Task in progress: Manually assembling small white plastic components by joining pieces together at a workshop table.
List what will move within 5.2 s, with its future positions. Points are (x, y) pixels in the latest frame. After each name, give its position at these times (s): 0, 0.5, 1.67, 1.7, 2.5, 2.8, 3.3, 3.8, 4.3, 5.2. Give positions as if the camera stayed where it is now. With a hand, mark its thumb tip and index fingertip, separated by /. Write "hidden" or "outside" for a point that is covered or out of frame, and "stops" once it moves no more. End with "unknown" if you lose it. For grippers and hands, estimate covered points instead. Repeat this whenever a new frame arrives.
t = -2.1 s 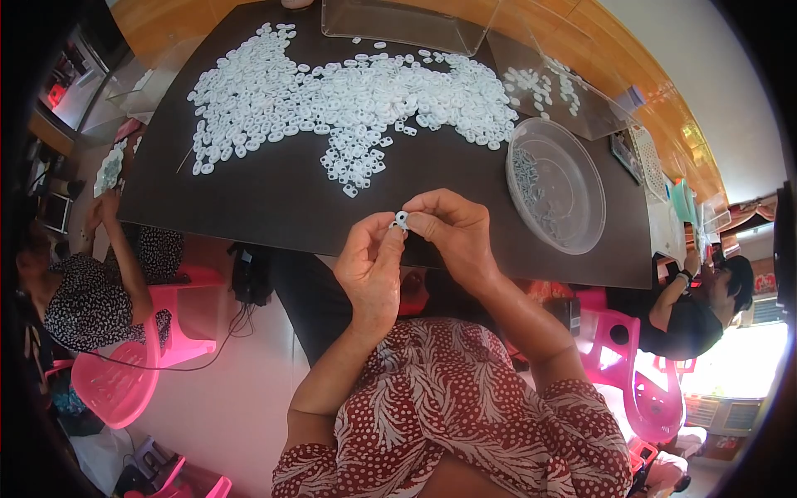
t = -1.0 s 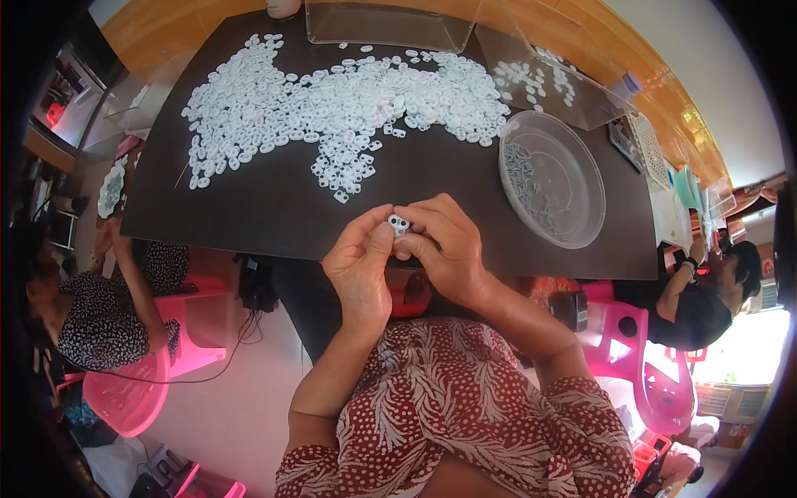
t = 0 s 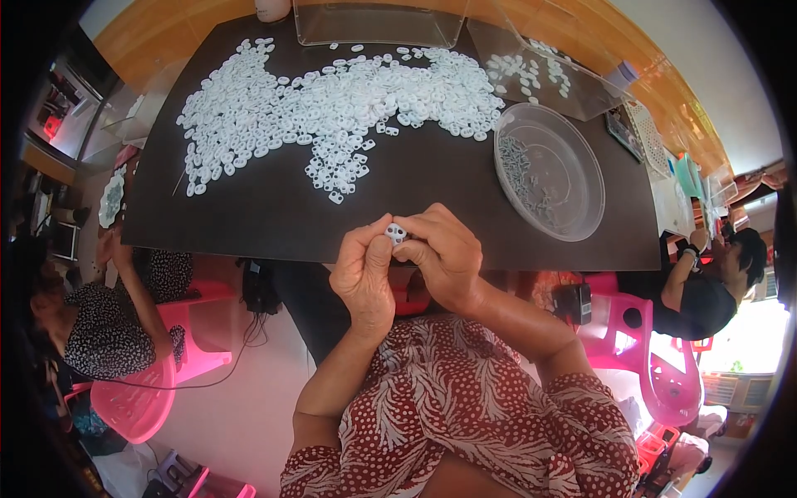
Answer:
white plastic cord lock: (396, 233) (390, 238) (388, 248) (388, 247) (490, 75) outside hidden hidden hidden hidden
left hand: (382, 237)/(387, 222) (376, 243)/(380, 227) (375, 252)/(382, 238) (374, 252)/(381, 238) (384, 167)/(393, 155) (391, 149)/(391, 145) (384, 151)/(385, 152) (381, 152)/(392, 149) (412, 217)/(413, 208) (424, 224)/(424, 222)
right hand: (404, 244)/(403, 221) (399, 251)/(397, 226) (390, 249)/(394, 233) (390, 249)/(394, 234) (495, 82)/(496, 71) outside (564, 33)/(562, 30) (555, 175)/(555, 169) (563, 204)/(564, 200) (488, 220)/(490, 212)

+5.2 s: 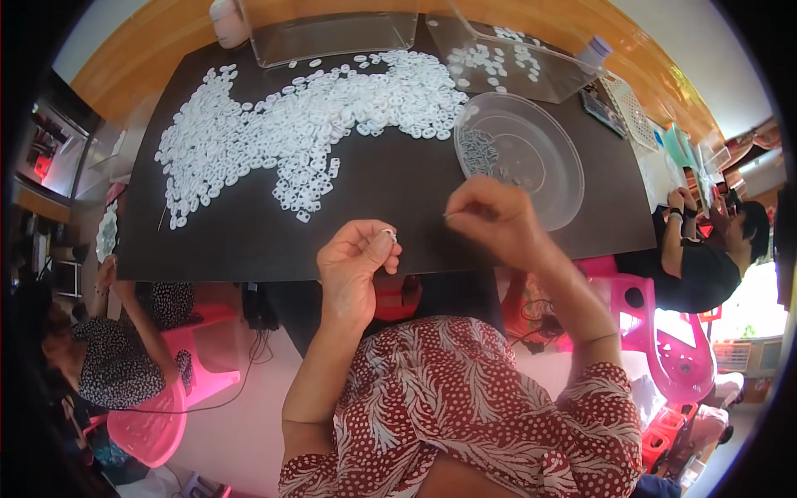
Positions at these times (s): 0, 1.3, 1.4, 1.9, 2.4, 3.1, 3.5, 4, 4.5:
white plastic cord lock insert: (389, 234) (375, 247) (374, 247) (370, 247) (367, 234) (371, 230) (372, 232) (370, 229) (361, 232)
white oval two-hole plastic shell: hidden hidden hidden hidden hidden hidden hidden (437, 162) (421, 176)
white oval two-hole plastic shell: hidden hidden hidden hidden hidden hidden (424, 143) (414, 173) (414, 173)
small metal spring: (446, 217) (383, 247) (383, 247) (377, 247) (372, 232) (377, 229) (378, 230) (376, 229) (371, 229)
round clear plastic bowl of springs: (519, 162) (519, 162) (519, 162) (519, 162) (519, 162) (519, 162) (536, 151) stops
left hand: (388, 233)/(388, 231) (376, 247)/(378, 245) (376, 249)/(378, 246) (370, 249)/(373, 243) (367, 237)/(370, 231) (361, 233)/(364, 227) stops
right hand: (454, 221)/(455, 213) (391, 247)/(391, 235) (389, 250)/(389, 238) (387, 244)/(389, 241) (381, 235)/(384, 231) (490, 167)/(485, 156) (444, 148)/(439, 147) (442, 166)/(441, 156) (424, 185)/(425, 170)

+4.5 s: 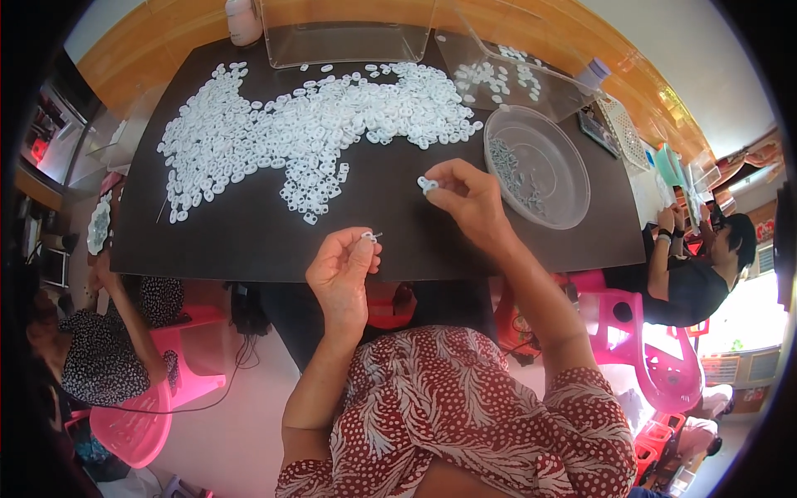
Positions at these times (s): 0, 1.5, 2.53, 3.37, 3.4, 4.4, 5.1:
white plastic cord lock insert: (369, 237) (373, 250) (375, 252) (380, 248) (380, 249) (381, 258) (376, 268)
white oval two-hole plastic shell: (428, 186) (392, 237) (381, 247) (383, 248) (382, 247) (382, 252) (374, 260)
left hand: (367, 239)/(368, 233) (373, 253)/(371, 241) (376, 256)/(372, 244) (377, 249)/(378, 237) (376, 248)/(378, 238) (372, 260)/(373, 240) (360, 267)/(365, 250)
right hand: (431, 195)/(433, 181) (398, 233)/(392, 225) (393, 247)/(386, 236) (395, 254)/(387, 239) (394, 257)/(386, 241) (389, 262)/(390, 240) (377, 274)/(383, 248)

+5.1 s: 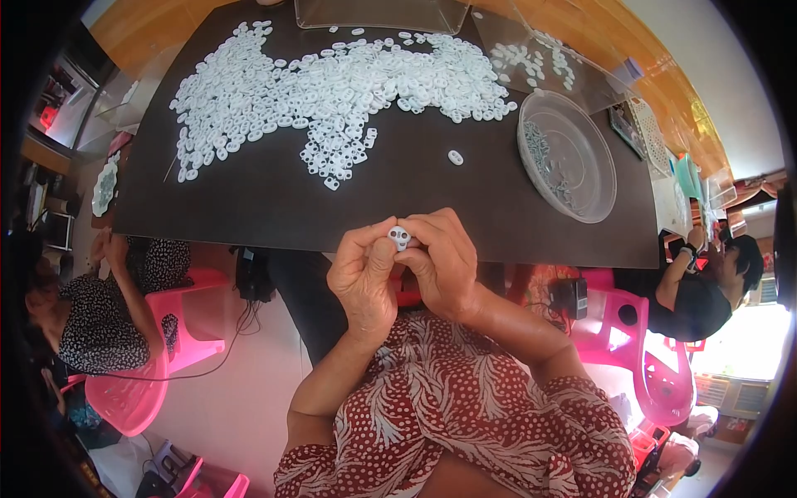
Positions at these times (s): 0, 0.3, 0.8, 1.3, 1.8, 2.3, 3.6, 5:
white oval two-hole plastic shell: (398, 234) (399, 239) (401, 244) (403, 238) (581, 49) hidden hidden hidden
left hand: (383, 240)/(389, 222) (387, 249)/(391, 229) (386, 251)/(394, 237) (385, 243)/(395, 228) (393, 194)/(392, 180) (376, 144)/(378, 146) (420, 161)/(432, 150) (441, 211)/(442, 202)
right hand: (399, 249)/(409, 222) (399, 249)/(410, 226) (401, 247)/(408, 231) (408, 240)/(413, 230) (583, 57)/(585, 51) (474, 156)/(473, 157) (453, 184)/(454, 172) (514, 193)/(516, 186)

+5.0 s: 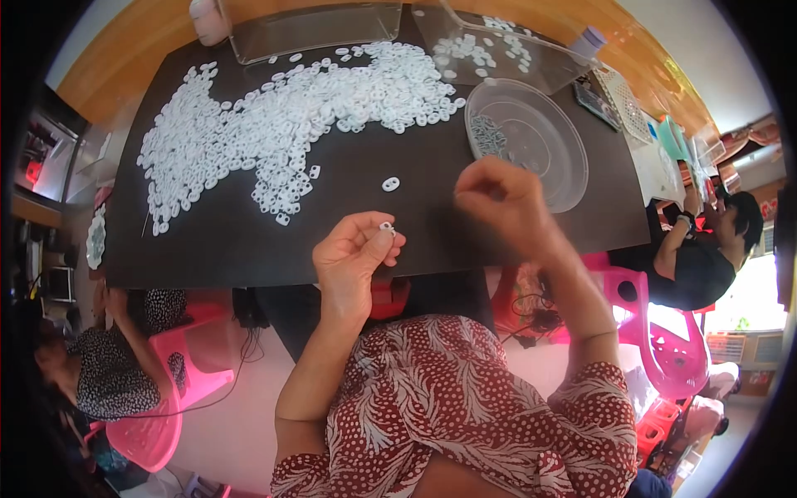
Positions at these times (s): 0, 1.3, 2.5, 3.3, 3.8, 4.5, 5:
white oval two-hole plastic shell: (391, 184) (391, 184) (393, 182) (367, 221) (363, 225) stops
white plastic cord lock insert: (387, 228) (376, 249) (351, 237) (349, 228) (348, 235) stops
small metal spring: hidden (379, 250) (361, 233) (357, 228) (354, 234) stops
left hand: (388, 230)/(389, 221) (374, 250)/(374, 246) (352, 239)/(349, 222) (349, 229)/(351, 217) (347, 236)/(352, 226) (338, 237)/(339, 226) (343, 239)/(342, 225)
right hand: (465, 198)/(466, 190) (384, 248)/(384, 240) (406, 179)/(400, 168) (371, 225)/(368, 218) (367, 225)/(364, 216) (367, 222)/(359, 213) (362, 218)/(353, 211)

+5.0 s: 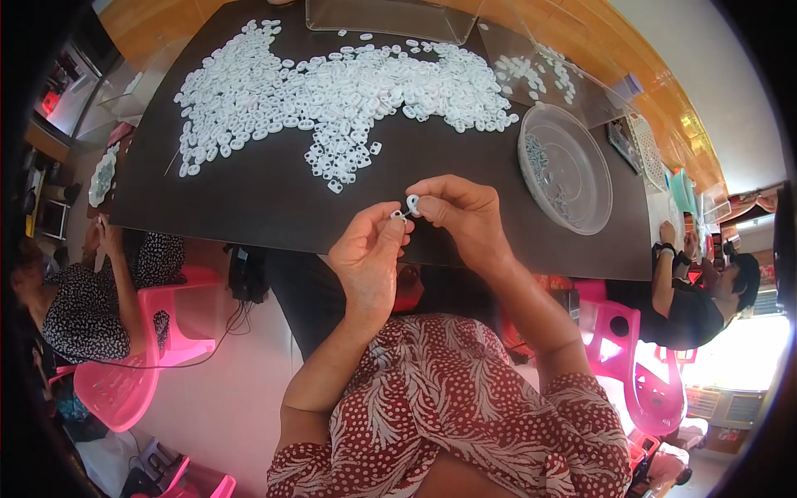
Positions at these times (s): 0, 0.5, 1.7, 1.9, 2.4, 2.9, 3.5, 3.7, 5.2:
white oval two-hole plastic shell: (413, 205) (412, 206) (414, 216) (414, 215) (406, 217) (411, 228) (410, 228) (408, 230) (402, 239)
white plastic cord lock insert: (397, 215) (396, 216) (400, 223) (400, 222) (400, 221) (406, 226) (407, 237) (405, 238) (400, 245)
left hand: (398, 218)/(397, 205) (397, 221)/(396, 205) (400, 228)/(399, 215) (401, 227)/(400, 214) (402, 226)/(398, 207) (399, 219)/(402, 207) (396, 232)/(402, 216) (396, 233)/(398, 215) (384, 246)/(389, 228)
right hand: (422, 201)/(413, 193) (421, 203)/(416, 195) (424, 211)/(417, 204) (423, 212)/(414, 204) (420, 218)/(412, 209) (416, 237)/(410, 211) (417, 244)/(416, 218) (414, 248)/(415, 220) (403, 251)/(413, 226)

